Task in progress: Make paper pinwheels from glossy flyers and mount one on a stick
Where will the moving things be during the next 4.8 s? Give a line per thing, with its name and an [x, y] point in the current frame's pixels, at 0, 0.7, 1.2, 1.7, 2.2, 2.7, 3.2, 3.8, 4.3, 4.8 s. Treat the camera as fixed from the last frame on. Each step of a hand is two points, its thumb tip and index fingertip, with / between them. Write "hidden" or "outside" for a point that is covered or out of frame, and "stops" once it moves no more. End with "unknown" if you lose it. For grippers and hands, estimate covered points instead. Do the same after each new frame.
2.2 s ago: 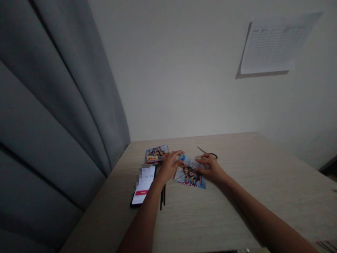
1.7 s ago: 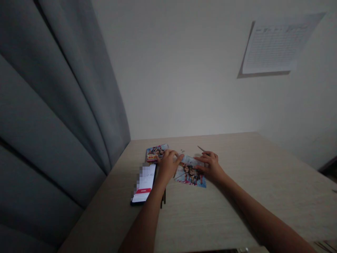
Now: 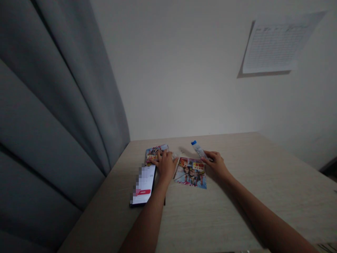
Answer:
glue bottle with blue top: hidden [203, 148] [205, 151] [202, 154] [199, 157] [198, 157] [198, 157] [199, 157] hidden hidden
left hand: [176, 158]/[174, 154] [187, 173]/[188, 167] [185, 173]/[190, 166] [189, 174]/[191, 167] [189, 176]/[191, 168] [189, 176]/[190, 168] [189, 177]/[190, 168] [189, 177]/[190, 168] [189, 177]/[190, 167] [186, 178]/[189, 167]

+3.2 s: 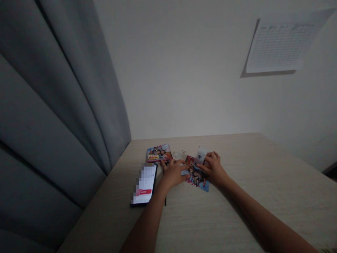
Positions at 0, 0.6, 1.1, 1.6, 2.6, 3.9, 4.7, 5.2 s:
glue bottle with blue top: [200, 157] [200, 158] hidden hidden [194, 146] stops

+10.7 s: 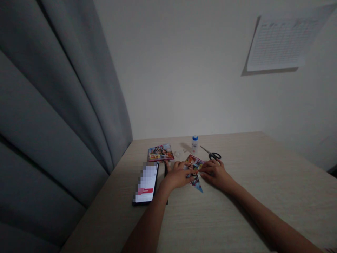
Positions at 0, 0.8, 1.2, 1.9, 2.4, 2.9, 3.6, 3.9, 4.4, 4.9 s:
left hand: [195, 179]/[197, 172] [193, 179]/[195, 168] [189, 180]/[195, 170] [189, 168]/[191, 166] [193, 174]/[194, 166] [193, 175]/[193, 169] [193, 175]/[192, 174] stops
right hand: [201, 174]/[198, 172] [202, 173]/[198, 171] [206, 168]/[201, 166] [207, 176]/[202, 172] [203, 176]/[197, 172] [201, 176]/[194, 173] [201, 177]/[195, 172] [202, 176]/[196, 171] [207, 155]/[201, 150] [201, 152]/[192, 147]

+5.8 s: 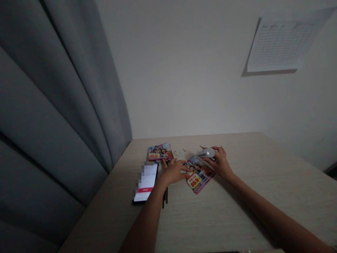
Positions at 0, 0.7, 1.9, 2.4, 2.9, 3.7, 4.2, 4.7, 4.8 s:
glue bottle with blue top: [206, 153] [197, 160] [199, 161] [204, 153] [202, 151] [197, 144] [194, 145] stops
right hand: [204, 158]/[203, 151] [195, 166]/[200, 166] [198, 165]/[200, 166] [203, 158]/[202, 148] [206, 153]/[203, 146] [198, 148]/[194, 144] [197, 151]/[191, 145] [200, 180]/[197, 178] [201, 183]/[197, 178]

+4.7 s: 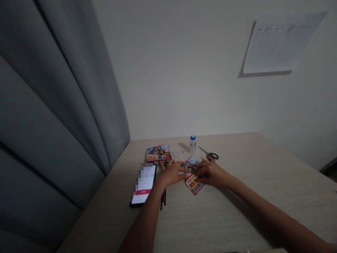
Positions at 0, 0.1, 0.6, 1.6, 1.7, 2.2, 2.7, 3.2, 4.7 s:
right hand: [199, 181]/[196, 179] [199, 184]/[195, 179] [200, 188]/[196, 181] [200, 180]/[198, 182] [199, 178]/[199, 181] [198, 174]/[198, 177] [198, 174]/[199, 174] [198, 173]/[197, 173] [198, 177]/[197, 175]

